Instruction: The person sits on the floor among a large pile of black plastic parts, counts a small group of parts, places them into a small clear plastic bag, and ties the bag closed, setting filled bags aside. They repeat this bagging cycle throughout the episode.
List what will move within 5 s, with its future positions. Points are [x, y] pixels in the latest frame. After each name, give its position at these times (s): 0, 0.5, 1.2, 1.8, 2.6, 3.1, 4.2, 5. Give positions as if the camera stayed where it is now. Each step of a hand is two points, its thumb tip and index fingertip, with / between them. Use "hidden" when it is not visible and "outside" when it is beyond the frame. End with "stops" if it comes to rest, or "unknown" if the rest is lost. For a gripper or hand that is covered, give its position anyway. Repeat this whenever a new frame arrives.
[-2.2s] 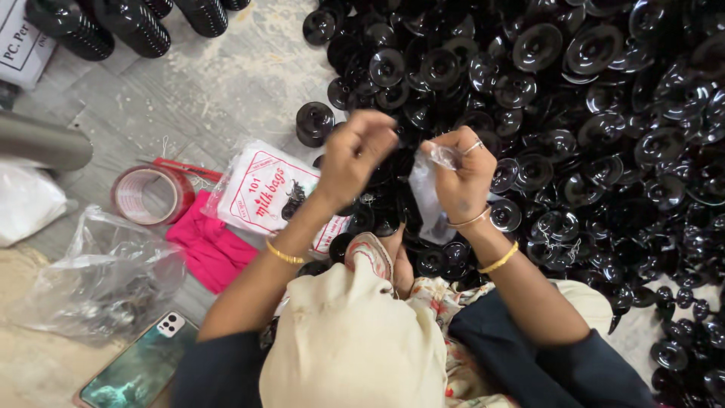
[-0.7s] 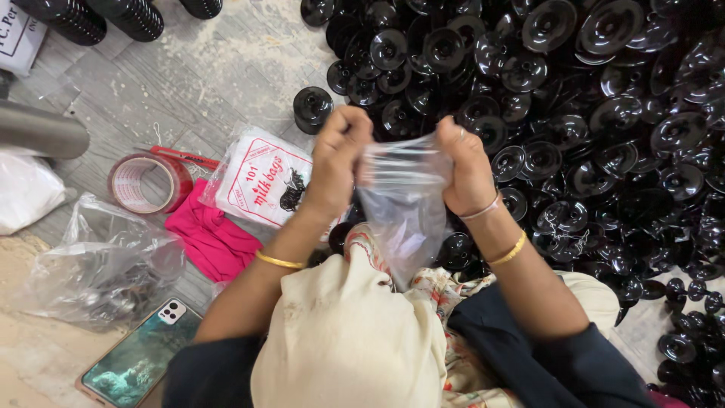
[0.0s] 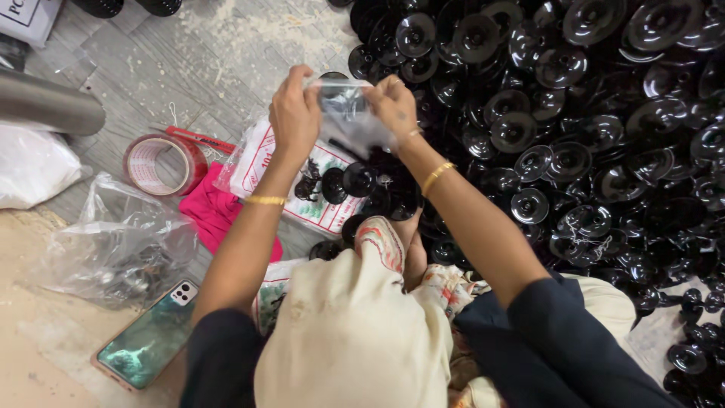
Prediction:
small clear plastic bag: [346, 111] [334, 102] [365, 159] [662, 315] [699, 383] outside outside outside
stack of black plastic discs: [338, 97] [329, 98] [365, 150] outside outside outside outside outside
small clear plastic bag: [374, 136] [422, 130] [465, 155] outside outside outside outside outside
left hand: [317, 83]/[313, 75] [306, 75]/[310, 81] [339, 101]/[344, 99] [620, 310]/[678, 290] [687, 351]/outside outside outside outside
right hand: [363, 83]/[378, 93] [342, 106]/[355, 96] [392, 103]/[394, 103] [711, 317]/outside outside [713, 382]/[703, 376] outside/[719, 400] outside

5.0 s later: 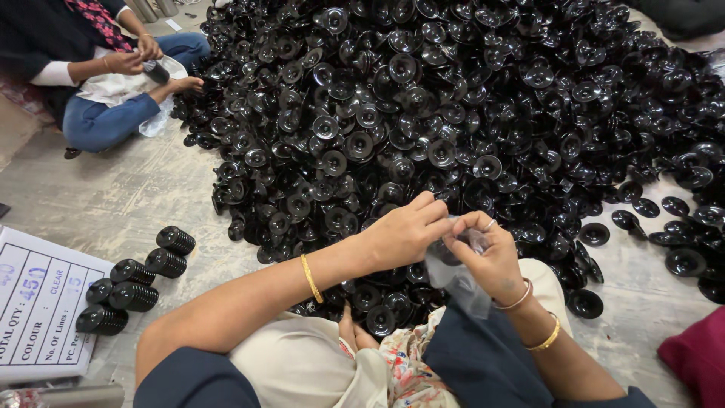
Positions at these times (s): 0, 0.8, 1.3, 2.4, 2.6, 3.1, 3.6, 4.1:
small clear plastic bag: [446, 256] [449, 251] [441, 239] [436, 248] [437, 249] [433, 232] [418, 249] [405, 258]
stack of black plastic discs: [446, 254] [447, 256] [437, 250] [436, 248] [437, 251] [430, 236] [413, 250] [407, 258]
small clear plastic bag: [471, 292] hidden hidden [463, 275] [460, 279] [461, 255] [444, 269] [446, 264]
left hand: [429, 238]/[446, 228] [446, 246]/[447, 236] [430, 244]/[438, 235] [422, 230]/[431, 220] [423, 233]/[430, 224] [404, 234]/[418, 220] [422, 232]/[432, 224] [420, 222]/[428, 218]
right hand: [448, 240]/[455, 232] [461, 229]/[459, 215] [449, 229]/[453, 219] [442, 233]/[442, 218] [447, 220]/[450, 226] [463, 199]/[461, 207] [438, 226]/[436, 230] [427, 236]/[444, 212]

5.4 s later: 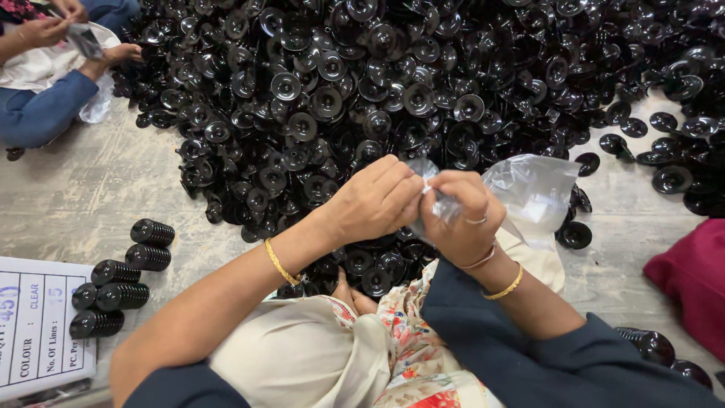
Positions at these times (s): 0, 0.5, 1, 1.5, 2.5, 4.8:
small clear plastic bag: [428, 202] [400, 212] [407, 215] [427, 212] [415, 202] hidden
stack of black plastic discs: [428, 213] [399, 222] [406, 224] [427, 219] [415, 211] hidden
small clear plastic bag: [529, 195] [481, 184] [493, 178] [511, 185] [508, 170] [368, 210]
left hand: [415, 198]/[417, 185] [406, 194]/[404, 181] [409, 195]/[408, 184] [409, 200]/[411, 191] [397, 201]/[410, 187] unknown
right hand: [424, 188]/[448, 182] [425, 195]/[417, 181] [421, 198]/[422, 185] [447, 186]/[448, 172] [426, 191]/[430, 184] [337, 173]/[341, 173]

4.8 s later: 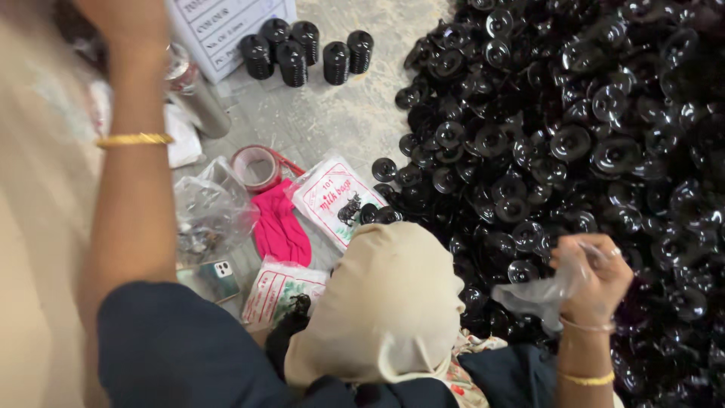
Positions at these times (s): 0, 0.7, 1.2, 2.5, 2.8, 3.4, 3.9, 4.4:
small clear plastic bag: [544, 290] [483, 272] [427, 225] [432, 207] [437, 205] [451, 188] [441, 199] [434, 195]
stack of black plastic discs: [292, 63] [295, 61] [296, 65] [375, 154] stops
right hand: [568, 238]/[569, 241] [489, 202]/[487, 204] [457, 173]/[452, 187] [452, 171]/[457, 172] [455, 173]/[463, 172] [502, 229]/[558, 191] [454, 198]/[460, 192] [455, 177]/[449, 188]

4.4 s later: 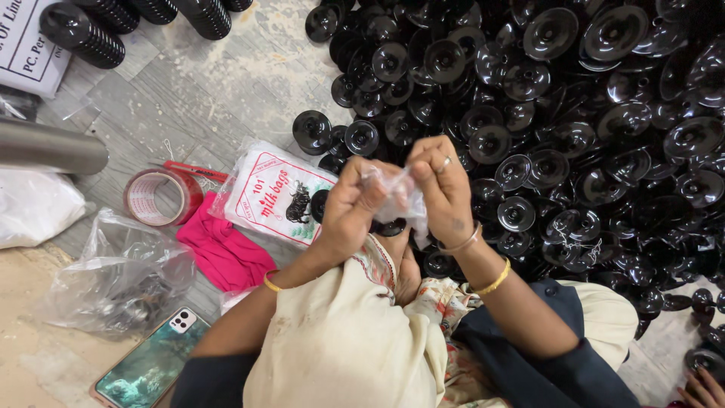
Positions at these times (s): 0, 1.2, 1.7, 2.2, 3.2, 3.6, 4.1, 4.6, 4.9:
small clear plastic bag: [397, 198] [313, 129] [359, 152] [644, 369] outside outside outside outside outside
stack of black plastic discs: [313, 131] [311, 134] [362, 162] [647, 391] outside outside outside outside outside
left hand: [382, 186]/[386, 182] [284, 118]/[292, 117] [331, 125]/[344, 122] [589, 348]/[640, 376] outside outside outside outside outside
right hand: [418, 163]/[415, 175] [323, 108]/[334, 119] [376, 116]/[382, 127] [649, 397]/[680, 407] outside outside outside outside outside

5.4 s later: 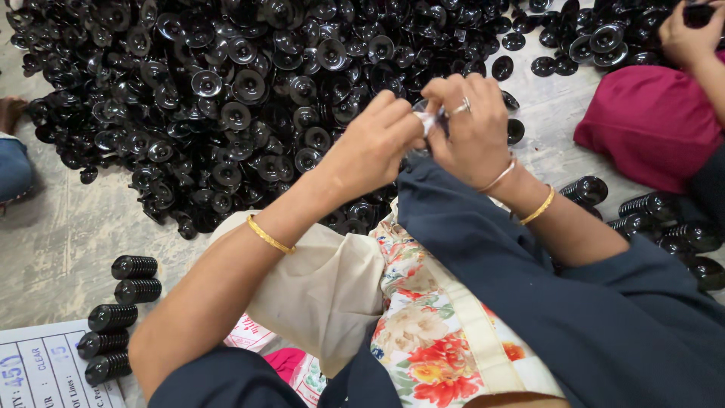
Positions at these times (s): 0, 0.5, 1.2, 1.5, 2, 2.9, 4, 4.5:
small clear plastic bag: [421, 134] [423, 161] [425, 153] [427, 143] [427, 154] [429, 139] [417, 151] [418, 144]
left hand: [413, 144]/[416, 136] [415, 138]/[414, 130] [420, 137]/[415, 129] [416, 130]/[412, 125] [409, 138]/[417, 126] [417, 162]/[427, 148] [417, 118]/[413, 111] [408, 108]/[414, 97]
right hand: [431, 116]/[428, 100] [433, 130]/[428, 115] [434, 122]/[444, 98] [437, 123]/[446, 92] [438, 127]/[437, 120] [427, 124]/[426, 122] [424, 109]/[424, 108] [420, 108]/[424, 109]

